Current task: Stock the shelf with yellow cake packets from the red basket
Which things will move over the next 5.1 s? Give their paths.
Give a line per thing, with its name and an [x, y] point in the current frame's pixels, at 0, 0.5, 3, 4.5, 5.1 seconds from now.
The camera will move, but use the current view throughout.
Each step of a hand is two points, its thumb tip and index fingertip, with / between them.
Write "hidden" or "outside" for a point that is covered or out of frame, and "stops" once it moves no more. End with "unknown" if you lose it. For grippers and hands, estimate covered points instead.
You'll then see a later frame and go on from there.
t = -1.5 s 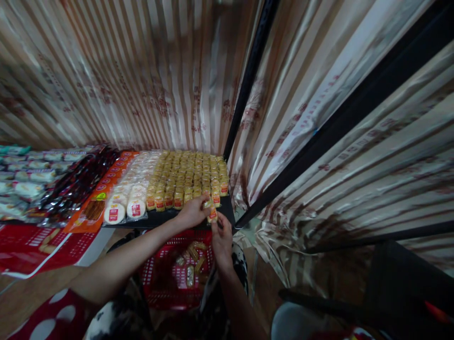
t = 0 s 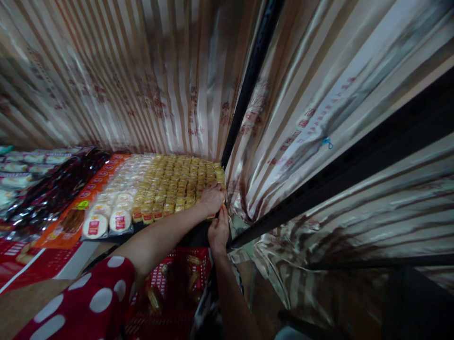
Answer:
yellow cake packet: hidden hidden [165, 266] [224, 216] [226, 210]
left hand: [222, 197]/[223, 197] [224, 200]/[225, 195] [154, 268]/[157, 260] [217, 222]/[218, 216] [219, 219]/[224, 216]
right hand: [217, 220]/[219, 206] [218, 220]/[217, 208] [166, 272]/[169, 264] [219, 232]/[229, 218] unknown

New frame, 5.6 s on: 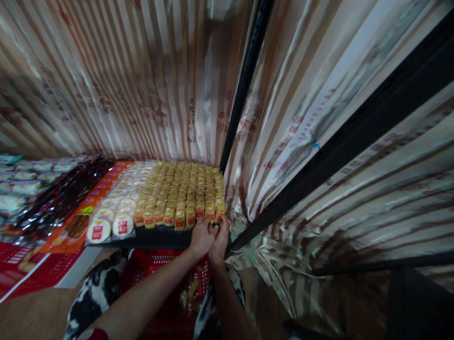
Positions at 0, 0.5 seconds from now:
left hand: [212, 227]/[213, 218] [209, 224]/[209, 206]

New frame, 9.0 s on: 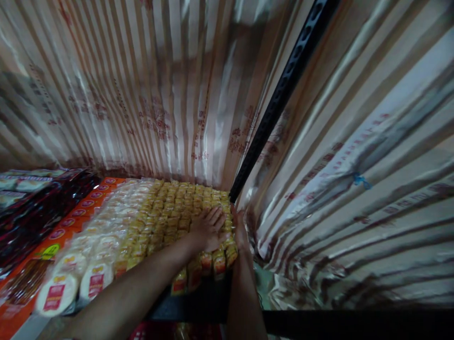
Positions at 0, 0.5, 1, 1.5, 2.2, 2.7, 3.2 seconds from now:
left hand: [229, 234]/[226, 216] [236, 225]/[236, 212] [233, 223]/[231, 210] [233, 221]/[232, 210] [231, 257]/[235, 253] [232, 251]/[242, 248] [232, 254]/[240, 250]

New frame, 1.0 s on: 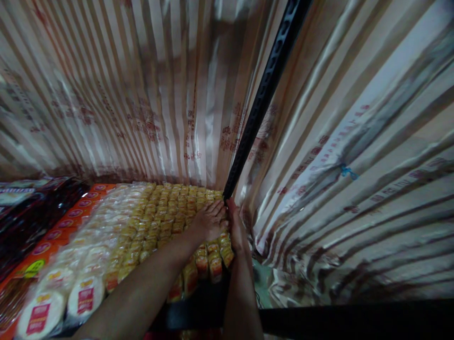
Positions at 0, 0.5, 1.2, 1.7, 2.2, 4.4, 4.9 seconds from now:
left hand: [228, 223]/[226, 210] [228, 221]/[227, 210] [227, 258]/[231, 254] [228, 253]/[238, 248] [228, 255]/[236, 250] unknown
right hand: [238, 209]/[230, 201] [260, 224]/[252, 217] [259, 231]/[256, 223] [227, 276]/[231, 260] [230, 274]/[234, 260] unknown

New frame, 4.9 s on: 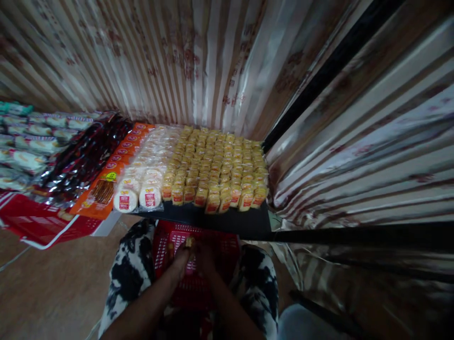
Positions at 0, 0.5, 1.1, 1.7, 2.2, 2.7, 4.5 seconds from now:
yellow cake packet: [189, 243] [208, 247] [245, 228] [268, 175] [270, 151] [278, 145] [271, 157]
left hand: [195, 250]/[195, 242] [215, 257]/[213, 245] [245, 232]/[246, 216] [270, 173]/[267, 161] [269, 150]/[267, 143] [277, 146]/[277, 140] [271, 161]/[273, 156]
right hand: [196, 249]/[191, 245] [212, 251]/[209, 243] [251, 236]/[249, 223] [286, 193]/[280, 185] unknown

